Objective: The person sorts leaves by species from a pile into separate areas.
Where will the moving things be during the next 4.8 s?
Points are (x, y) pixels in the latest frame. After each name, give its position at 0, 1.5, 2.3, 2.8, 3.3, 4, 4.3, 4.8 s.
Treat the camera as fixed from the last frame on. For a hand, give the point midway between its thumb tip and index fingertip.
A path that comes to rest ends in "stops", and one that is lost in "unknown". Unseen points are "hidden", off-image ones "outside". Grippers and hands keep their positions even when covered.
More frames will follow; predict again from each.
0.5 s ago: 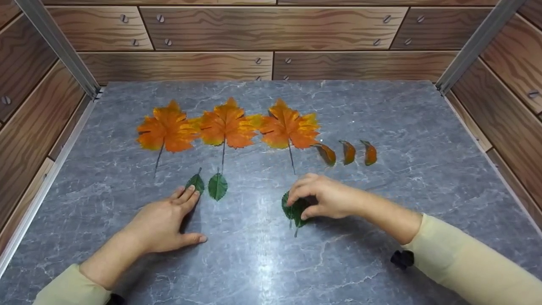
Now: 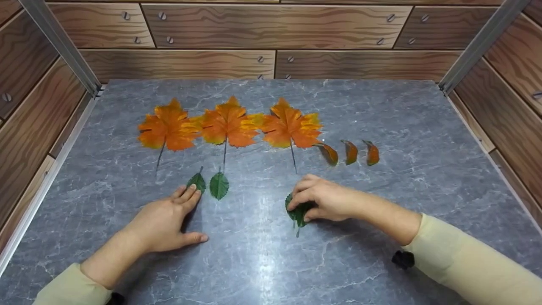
small green leaf: (296, 208) (276, 181) (243, 172) (239, 180) (237, 182) stops
right hand: (302, 218) (284, 183) (253, 172) (249, 177) (247, 181) (253, 180) (271, 179) (295, 198)

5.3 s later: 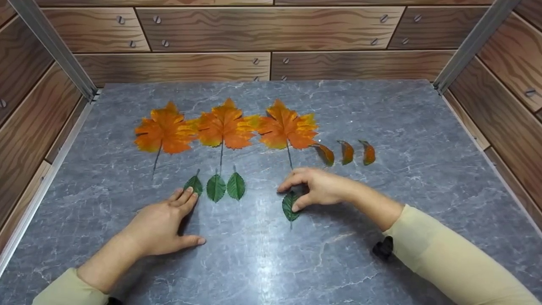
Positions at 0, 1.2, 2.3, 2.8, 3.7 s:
small green leaf: (291, 206) (291, 205) (285, 183) (272, 171) (257, 177)
right hand: (292, 204) (294, 209) (295, 186) (284, 176) (266, 181)

